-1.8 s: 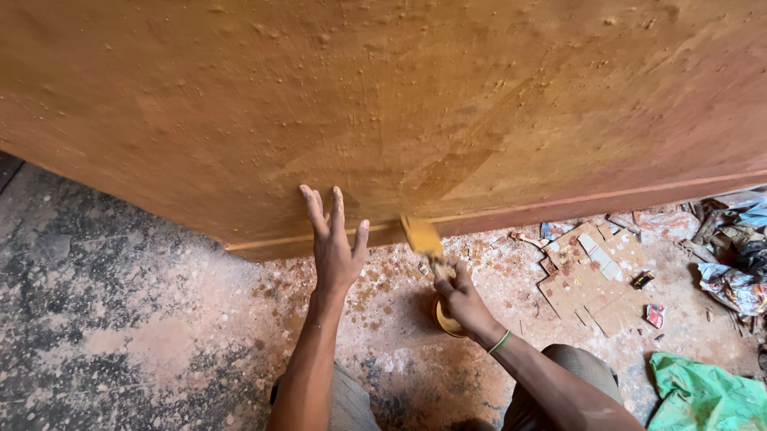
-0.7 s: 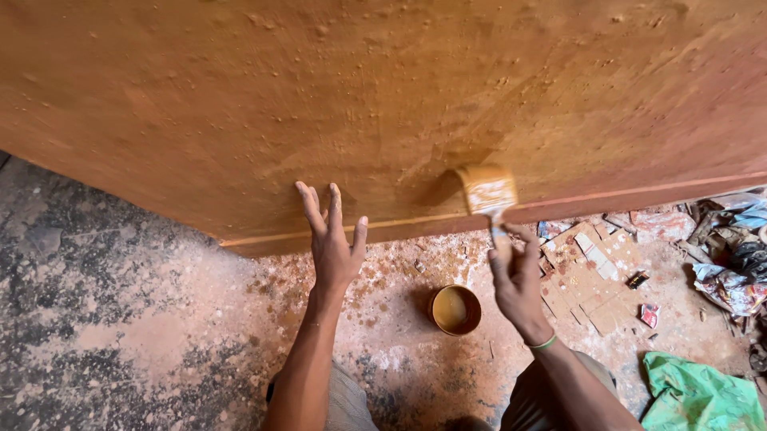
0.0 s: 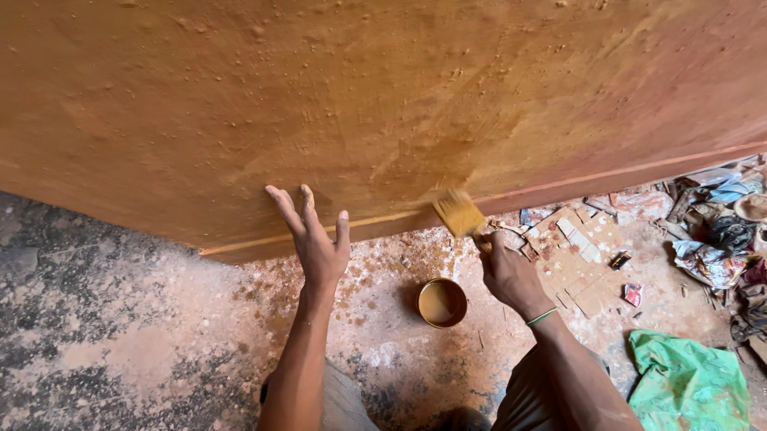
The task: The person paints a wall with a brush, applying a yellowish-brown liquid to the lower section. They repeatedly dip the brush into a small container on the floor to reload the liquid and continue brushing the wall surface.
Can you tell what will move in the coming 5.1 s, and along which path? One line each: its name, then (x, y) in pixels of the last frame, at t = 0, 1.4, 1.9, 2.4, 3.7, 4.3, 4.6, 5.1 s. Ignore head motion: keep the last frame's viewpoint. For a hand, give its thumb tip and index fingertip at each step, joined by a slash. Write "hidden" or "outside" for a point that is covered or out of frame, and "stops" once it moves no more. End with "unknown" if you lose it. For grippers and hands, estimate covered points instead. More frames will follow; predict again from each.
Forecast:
flat paintbrush: (470, 223) (551, 186) (438, 211) (554, 183) (422, 215) (500, 185) (410, 241) (524, 181)
right hand: (484, 256)/(491, 240) (547, 216)/(543, 224) (459, 250)/(454, 241) (535, 222)/(541, 212) (449, 256)/(445, 238) (485, 227)/(488, 217) (432, 272)/(430, 254) (506, 237)/(517, 210)

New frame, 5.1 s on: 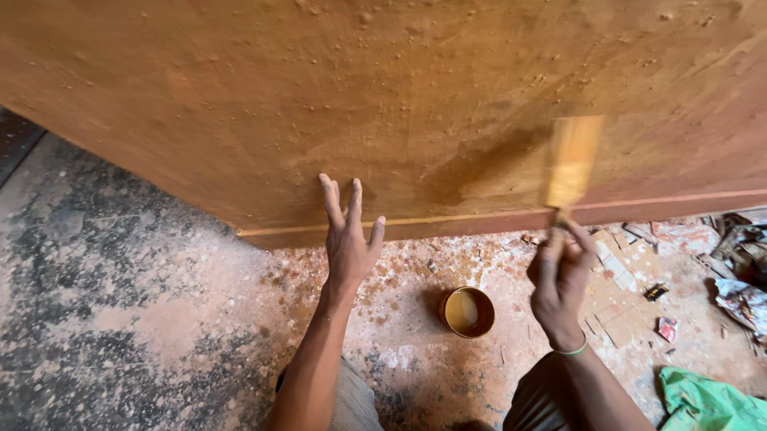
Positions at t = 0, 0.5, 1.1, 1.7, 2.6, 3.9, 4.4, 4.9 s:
flat paintbrush: (566, 194) (482, 282) (492, 309) (492, 314) (588, 283) outside (658, 171) (739, 163)
left hand: (382, 218)/(355, 178) (419, 236)/(399, 193) (467, 306)/(472, 249) (459, 295)/(454, 238) (478, 231)/(458, 191) (539, 143)/(504, 117) (554, 144)/(506, 129) (562, 150)/(517, 127)
right hand: (541, 248)/(555, 222) (502, 307)/(494, 286) (512, 328)/(497, 313) (508, 327)/(501, 318) (629, 322)/(604, 296) outside (661, 216)/(649, 201) (745, 203)/(743, 197)

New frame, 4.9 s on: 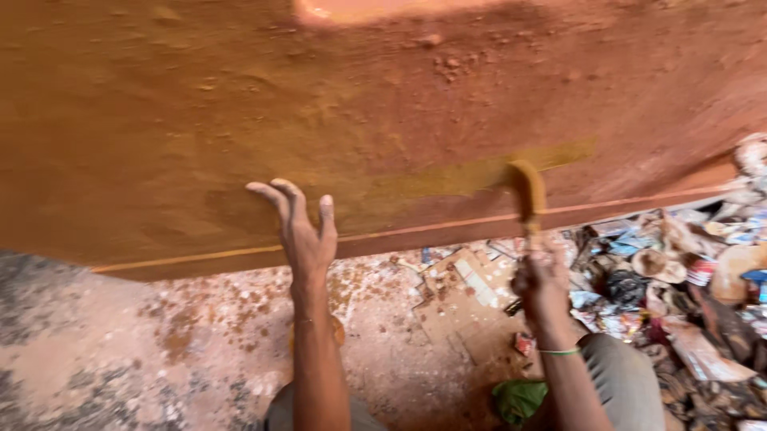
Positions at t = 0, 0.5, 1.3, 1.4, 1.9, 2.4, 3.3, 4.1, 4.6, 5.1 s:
flat paintbrush: (532, 210) (401, 240) (409, 252) (395, 257) (507, 240) (514, 225) (553, 213) (546, 177) (499, 171) (544, 168)
left hand: (325, 196)/(278, 173) (333, 198)/(286, 173) (342, 199)/(287, 172) (341, 201)/(286, 173) (342, 203)/(287, 175) (339, 203)/(284, 171) (339, 205)/(286, 172) (338, 206)/(286, 175) (337, 204)/(283, 174) (335, 201)/(284, 167)
right hand: (535, 250)/(536, 244) (419, 288)/(414, 272) (423, 290)/(421, 272) (414, 290)/(416, 270) (495, 259)/(489, 269) (499, 259)/(509, 249) (545, 244)/(547, 241) (562, 211)/(549, 192) (487, 217)/(485, 237) (535, 220)/(529, 203)

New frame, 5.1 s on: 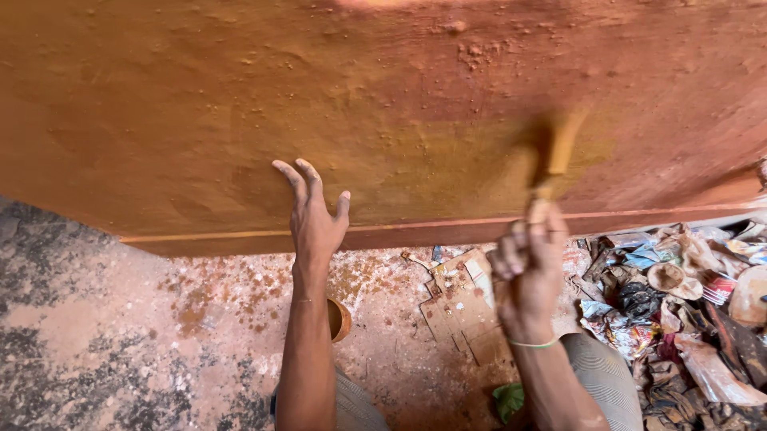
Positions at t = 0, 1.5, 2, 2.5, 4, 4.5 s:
flat paintbrush: (552, 168) (382, 209) (420, 232) (297, 242) (369, 233) (369, 238)
left hand: (346, 191)/(299, 155) (398, 242)/(393, 223) (420, 274)/(414, 254) (326, 250)/(328, 250) (383, 262)/(386, 253) (381, 257)/(372, 243)
right hand: (541, 218)/(535, 202) (523, 171)/(554, 109) (521, 172)/(557, 112) (517, 174)/(556, 113) (518, 202)/(553, 160) (516, 200)/(551, 161)

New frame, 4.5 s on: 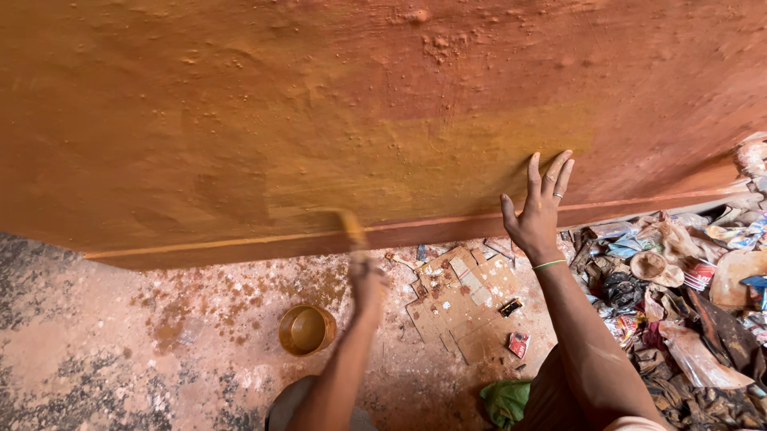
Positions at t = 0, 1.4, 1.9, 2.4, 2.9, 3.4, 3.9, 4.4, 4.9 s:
flat paintbrush: (356, 239) (327, 239) (438, 226) (335, 239) (457, 235) (304, 219) (414, 218) (396, 208) (404, 225)
left hand: (369, 258)/(359, 244) (352, 260)/(336, 249) (430, 268)/(429, 249) (360, 260)/(342, 252) (441, 271)/(437, 244) (335, 247)/(302, 237) (419, 257)/(416, 236) (402, 252)/(403, 231) (404, 256)/(414, 254)

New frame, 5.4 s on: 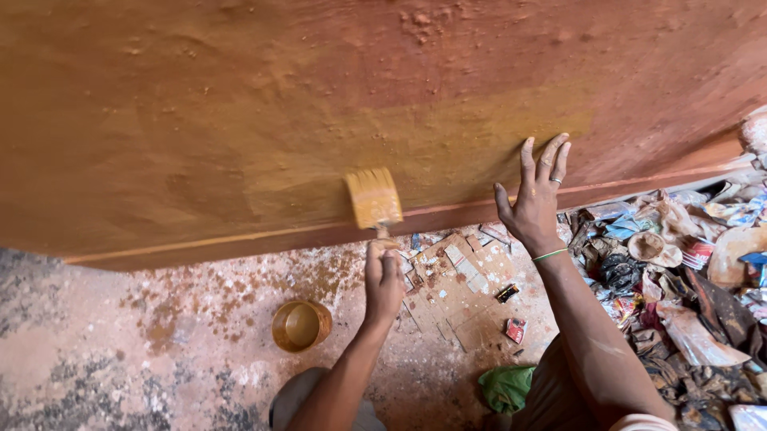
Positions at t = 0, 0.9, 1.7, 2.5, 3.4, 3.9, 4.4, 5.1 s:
flat paintbrush: (378, 213) (415, 215) (445, 219) (454, 232) (454, 229) (298, 230) (436, 211) (392, 201)
left hand: (390, 252)/(399, 249) (418, 253)/(430, 246) (435, 271)/(419, 234) (447, 276)/(440, 240) (443, 275)/(434, 242) (339, 249)/(299, 239) (430, 260)/(417, 225) (414, 247)/(401, 223)

